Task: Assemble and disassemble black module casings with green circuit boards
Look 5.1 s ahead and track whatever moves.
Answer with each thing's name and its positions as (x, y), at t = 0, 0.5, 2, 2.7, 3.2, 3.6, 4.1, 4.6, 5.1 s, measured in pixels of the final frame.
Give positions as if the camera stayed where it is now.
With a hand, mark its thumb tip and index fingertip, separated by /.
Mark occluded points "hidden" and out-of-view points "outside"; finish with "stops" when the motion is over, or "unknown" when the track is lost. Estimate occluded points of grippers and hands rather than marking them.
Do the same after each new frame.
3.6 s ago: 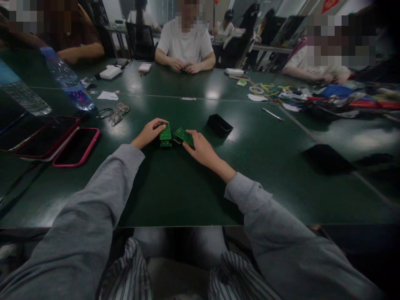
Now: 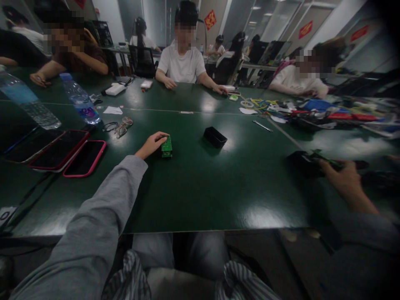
green circuit board: (324, 161) (317, 163) (297, 156) (257, 158) (221, 159) (177, 134) stops
black module casing: (304, 164) (304, 164) (290, 161) (252, 163) (221, 165) (179, 138) stops
black module casing: (215, 137) (215, 137) (215, 137) (215, 137) (215, 137) (215, 137) (212, 136) (213, 140) (254, 162)
right hand: (318, 164)/(333, 163) (313, 164)/(319, 165) (297, 156)/(309, 159) unknown

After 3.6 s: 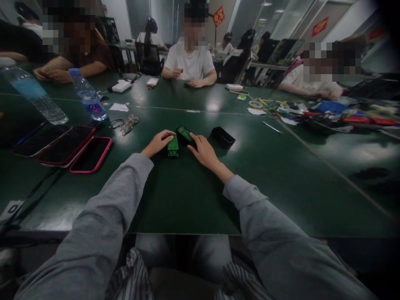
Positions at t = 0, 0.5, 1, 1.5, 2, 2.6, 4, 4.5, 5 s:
green circuit board: (173, 146) (172, 146) (172, 145) (172, 145) (173, 145) (179, 154) (182, 163) (183, 166) (183, 166)
black module casing: (223, 138) (220, 136) (222, 140) (265, 165) (338, 187) (345, 195) stops
left hand: (173, 137)/(175, 135) (173, 137)/(174, 135) (173, 137)/(174, 135) (173, 137)/(174, 135) (173, 137)/(174, 135) (180, 140)/(180, 142) (183, 149)/(184, 149) stops
right hand: (189, 145)/(190, 133) (213, 137)/(215, 129) (216, 142)/(215, 133) (263, 171)/(261, 159) (331, 190)/(333, 173) (190, 171)/(190, 159) (184, 176)/(182, 161) (184, 177)/(187, 155) (187, 175)/(186, 159)

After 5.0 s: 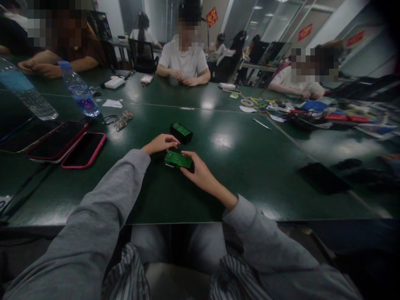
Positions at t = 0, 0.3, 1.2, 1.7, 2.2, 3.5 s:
green circuit board: (179, 160) (180, 159) (182, 157) (183, 157) (184, 158) (198, 158)
right hand: (182, 169)/(181, 152) (187, 165)/(185, 150) (183, 165)/(183, 153) (189, 156)/(190, 151) (191, 154)/(190, 154) (194, 161)/(196, 146)

